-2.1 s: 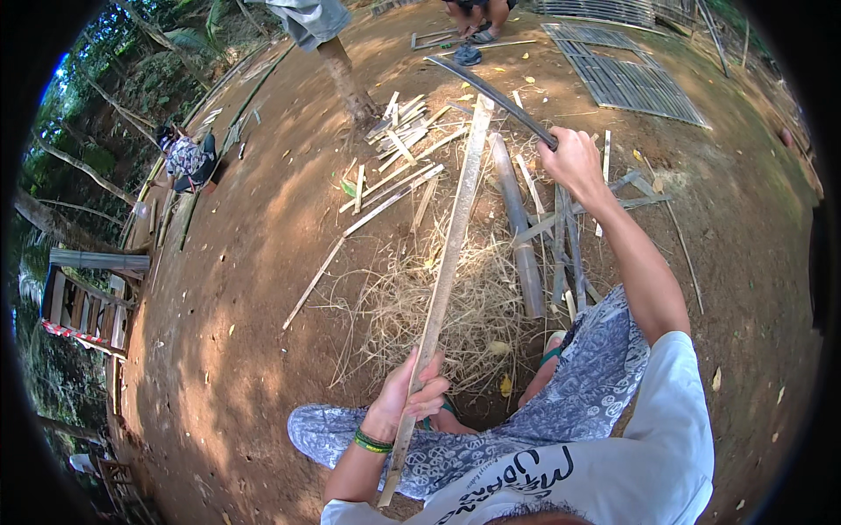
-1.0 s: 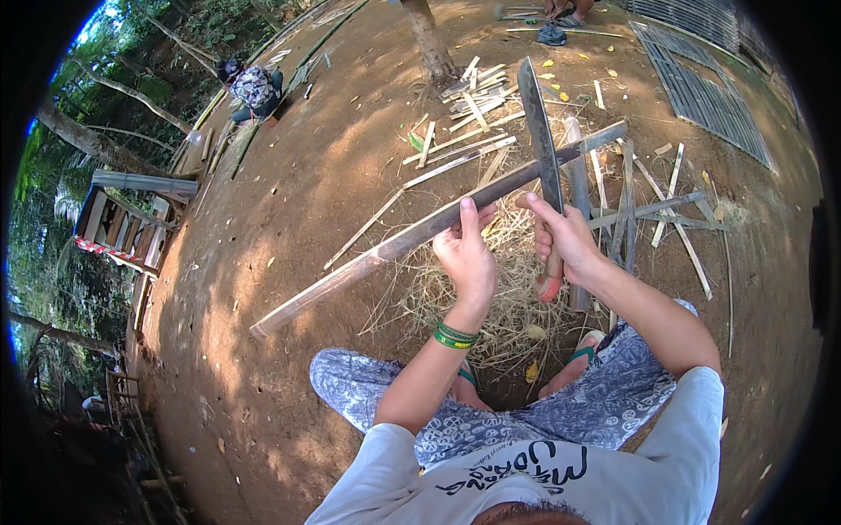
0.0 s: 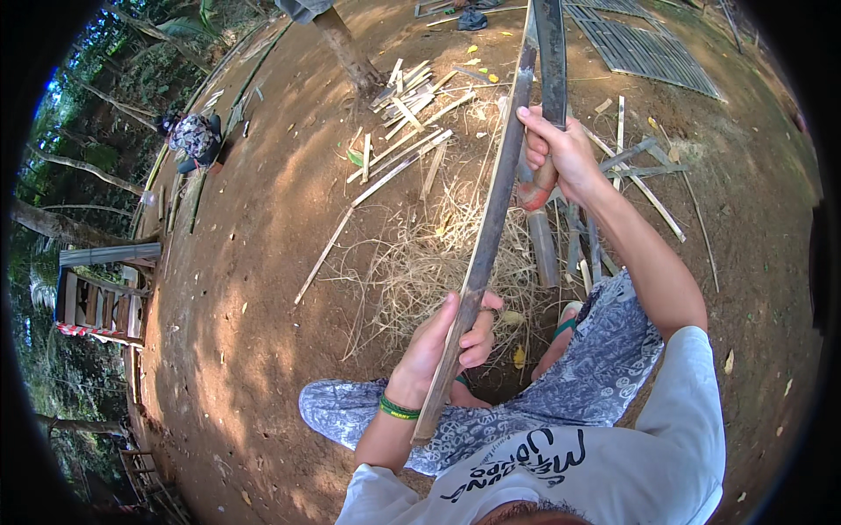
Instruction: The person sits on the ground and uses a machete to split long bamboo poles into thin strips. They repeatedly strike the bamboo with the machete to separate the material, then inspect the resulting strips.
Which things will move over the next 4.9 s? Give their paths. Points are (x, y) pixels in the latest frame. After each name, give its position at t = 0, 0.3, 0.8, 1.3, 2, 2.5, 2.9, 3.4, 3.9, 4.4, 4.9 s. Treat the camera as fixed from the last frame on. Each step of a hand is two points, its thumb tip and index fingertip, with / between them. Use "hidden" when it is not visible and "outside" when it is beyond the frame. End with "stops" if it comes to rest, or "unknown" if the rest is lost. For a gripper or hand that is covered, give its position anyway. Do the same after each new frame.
machete with reddish handle: (553, 85) (472, 111) (427, 264) (442, 222) (436, 211) (441, 230) (472, 122) (445, 171) (450, 209) (510, 97) (471, 222)
bamboo strip with dark back: (489, 236) (471, 225) (448, 211) (448, 231) (428, 209) (424, 209) (447, 236) (443, 236) (419, 239) (431, 264) (435, 256)
left hand: (448, 291)/(497, 300) (457, 278)/(480, 283) (460, 275)/(472, 281) (449, 315)/(459, 318) (448, 286)/(451, 280) (447, 286)/(448, 279) (455, 339)/(455, 336) (454, 323)/(454, 321) (440, 325)/(438, 326) (432, 379)/(433, 376) (431, 354)/(438, 361)
right hand: (522, 111)/(522, 124) (502, 154)/(510, 160) (490, 237)/(497, 229) (502, 194)/(505, 186) (504, 206)/(505, 203) (502, 204)/(501, 194) (528, 150)/(533, 152) (509, 190)/(515, 186) (509, 193)/(510, 184) (553, 123)/(554, 121) (522, 178)/(528, 173)

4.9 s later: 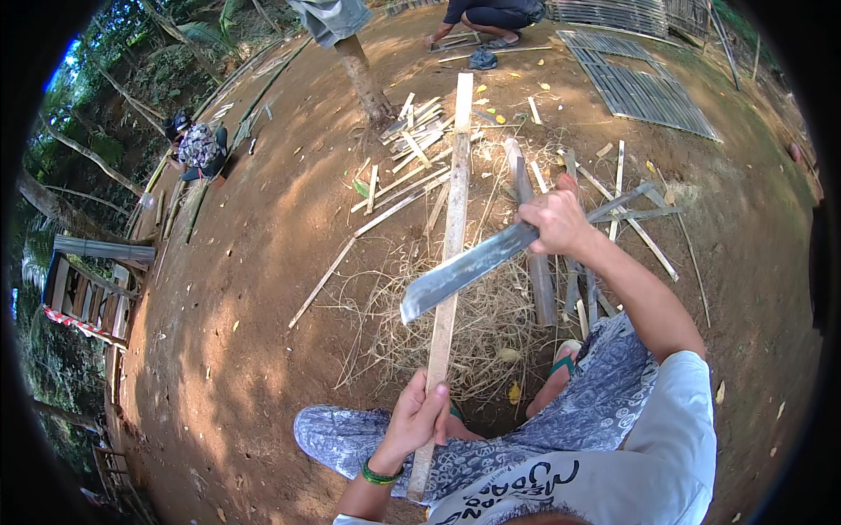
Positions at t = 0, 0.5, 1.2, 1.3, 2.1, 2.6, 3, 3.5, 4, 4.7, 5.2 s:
machete with reddish handle: (482, 259) (520, 152) (435, 329) (440, 307) (471, 200) (583, 114) (555, 122) (470, 201) (505, 148) (484, 208) (476, 236)
bamboo strip with dark back: (449, 289) (444, 283) (431, 268) (433, 263) (446, 287) (468, 304) (488, 307) (458, 291) (469, 316) (465, 330) (469, 334)
left hand: (440, 384)/(446, 390) (429, 392)/(439, 401) (428, 324)/(448, 344) (429, 330)/(449, 350) (426, 367)/(443, 390) (414, 418)/(427, 441) (428, 397)/(444, 430) (449, 332)/(455, 305) (462, 372)/(448, 328) (460, 387)/(449, 346) (458, 396)/(448, 357)
right hand: (534, 218)/(539, 214) (546, 187)/(548, 188) (492, 291)/(488, 284) (496, 272)/(493, 266) (521, 210)/(522, 210) (589, 146)/(593, 160) (531, 154)/(541, 169) (519, 226)/(524, 225) (550, 187)/(555, 191) (535, 219)/(539, 216) (531, 219)/(534, 215)

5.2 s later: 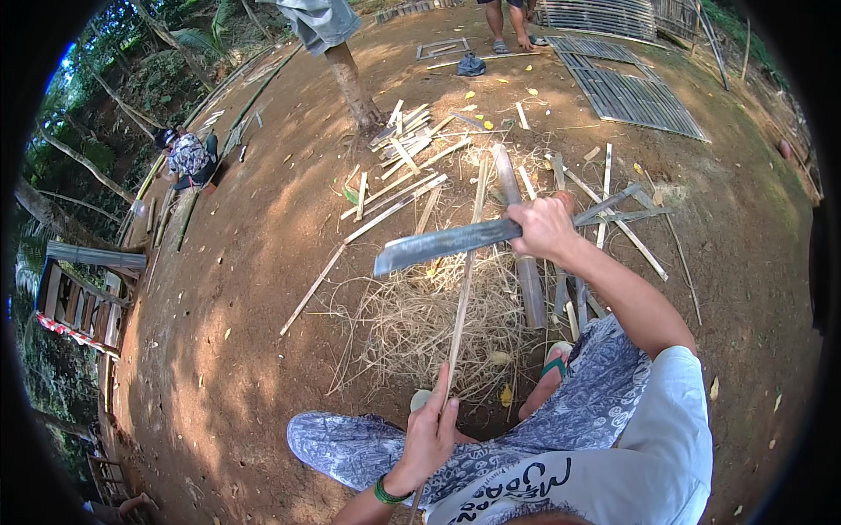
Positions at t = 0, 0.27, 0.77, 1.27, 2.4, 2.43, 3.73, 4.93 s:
machete with reddish handle: (463, 239) (461, 258) (485, 175) (437, 326) (532, 103) (538, 103) (540, 112) (673, 239)
bamboo strip with dark back: (457, 335) (449, 336) (439, 326) (437, 314) (456, 316) (455, 316) (453, 250) (589, 209)
left hand: (449, 396)/(437, 358) (448, 404)/(434, 369) (431, 394)/(438, 366) (417, 372)/(433, 348) (412, 416)/(438, 399) (412, 415)/(438, 396) (411, 353)/(406, 346) (410, 279)/(405, 236)
right hand: (517, 221)/(520, 217) (511, 223)/(516, 218) (532, 205)/(529, 199) (491, 302)/(492, 290) (557, 151)/(560, 155) (557, 151)/(560, 155) (542, 159)/(545, 177) (668, 273)/(671, 283)

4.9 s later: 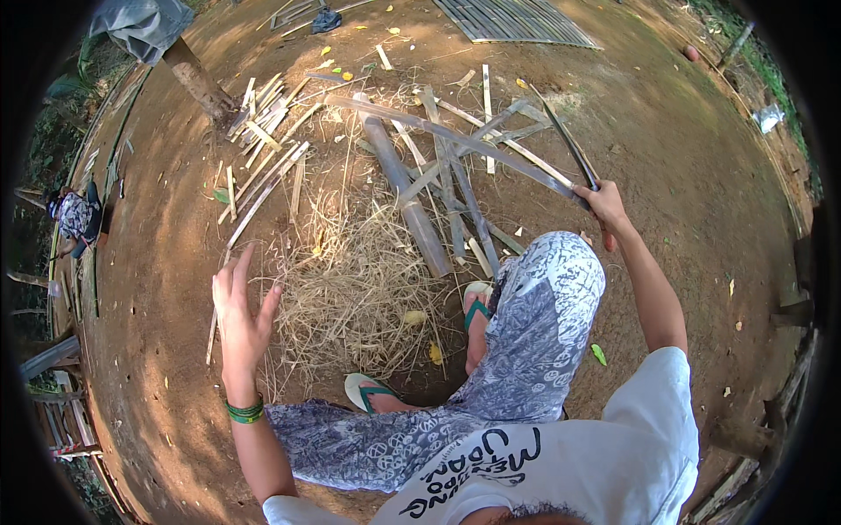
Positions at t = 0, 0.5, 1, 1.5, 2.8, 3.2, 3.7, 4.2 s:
machete with reddish handle: (574, 151) (648, 211) (476, 218) (535, 185) (364, 310) (389, 310) (298, 342) (228, 355)
bamboo strip with dark back: (467, 139) (598, 184) stops
bamboo strip with tan inner face: (467, 190) (467, 190) (467, 190) (457, 186) (181, 399) (181, 375) (223, 398) (263, 393)
left hand: (273, 290)/(249, 246) (264, 319)/(240, 284) (292, 310)/(273, 277) (301, 299)/(279, 266) (238, 350)/(231, 362) (131, 391)/(142, 407) (204, 424)/(211, 425) (269, 459)/(267, 456)
right hand: (576, 189)/(581, 198) (627, 228)/(637, 230) (490, 264)/(498, 263) (527, 212)/(526, 200) (378, 356)/(380, 335) (404, 363)/(411, 356) (351, 407)/(365, 408) (347, 445)/(358, 435)

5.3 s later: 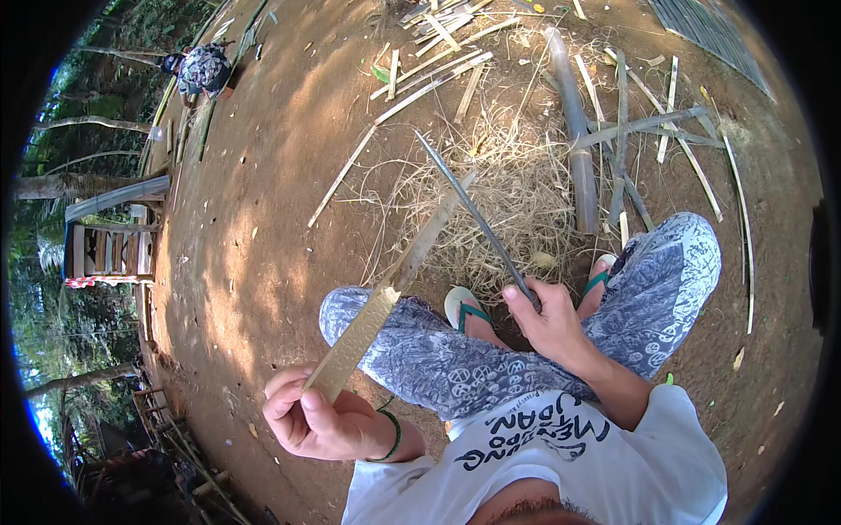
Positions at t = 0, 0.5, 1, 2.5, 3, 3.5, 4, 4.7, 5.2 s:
machete with reddish handle: (484, 230) (411, 248) (380, 291) (413, 238) (400, 254) (444, 211) (449, 205) (487, 183) (454, 184)
bamboo strip with tan inner face: (397, 281) (440, 261) (447, 248) (407, 239) (414, 237) (409, 237) (382, 235) (395, 234) (384, 245)
left hand: (316, 382)/(309, 376) (400, 361)/(388, 355) (407, 341)/(395, 343) (363, 339)/(361, 339) (365, 339)/(359, 338) (358, 334)/(359, 335) (313, 323)/(319, 325) (323, 316)/(325, 322) (317, 332)/(317, 329)
right hand: (502, 293)/(511, 303) (459, 311)/(480, 311) (462, 299)/(484, 305) (470, 268)/(489, 279) (459, 297)/(474, 296) (474, 248)/(493, 260) (474, 236)/(498, 252) (490, 200)/(511, 214) (476, 197)/(498, 213)

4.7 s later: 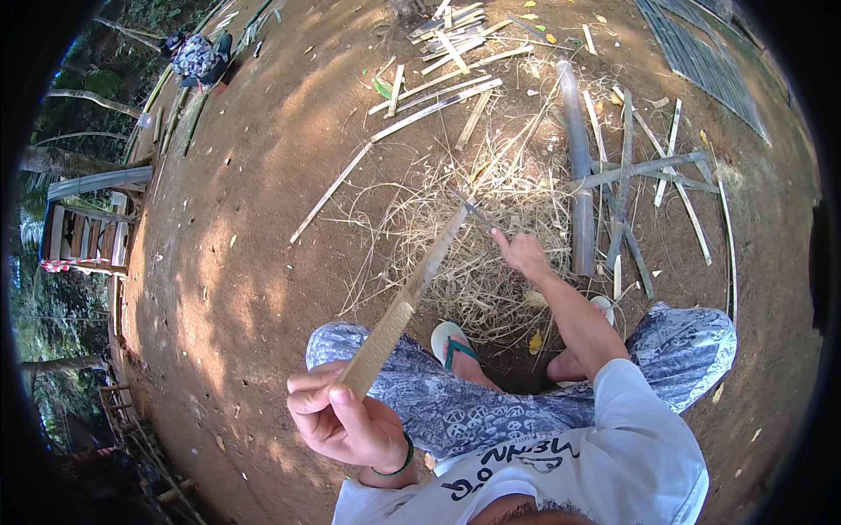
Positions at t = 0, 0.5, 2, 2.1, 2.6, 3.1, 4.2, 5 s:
machete with reddish handle: (484, 219) (449, 218) (391, 363) (421, 320) (377, 377) (462, 248) (463, 199) (379, 414)
bamboo strip with tan inner face: (409, 297) (394, 307) (459, 320) (452, 321) (435, 320) (445, 318) (401, 317) (480, 356)
left hand: (325, 391)/(326, 394) (318, 406)/(316, 399) (417, 436)/(403, 404) (402, 431)/(390, 401) (381, 426)/(377, 398) (395, 432)/(384, 402) (321, 445)/(310, 400) (478, 423)/(456, 407)
right hand: (486, 238)/(505, 253) (472, 234)/(492, 251) (478, 371)/(486, 369) (471, 362)/(484, 359) (457, 375)/(474, 367) (485, 284)/(500, 303) (487, 229)/(493, 263) (505, 469)/(521, 425)

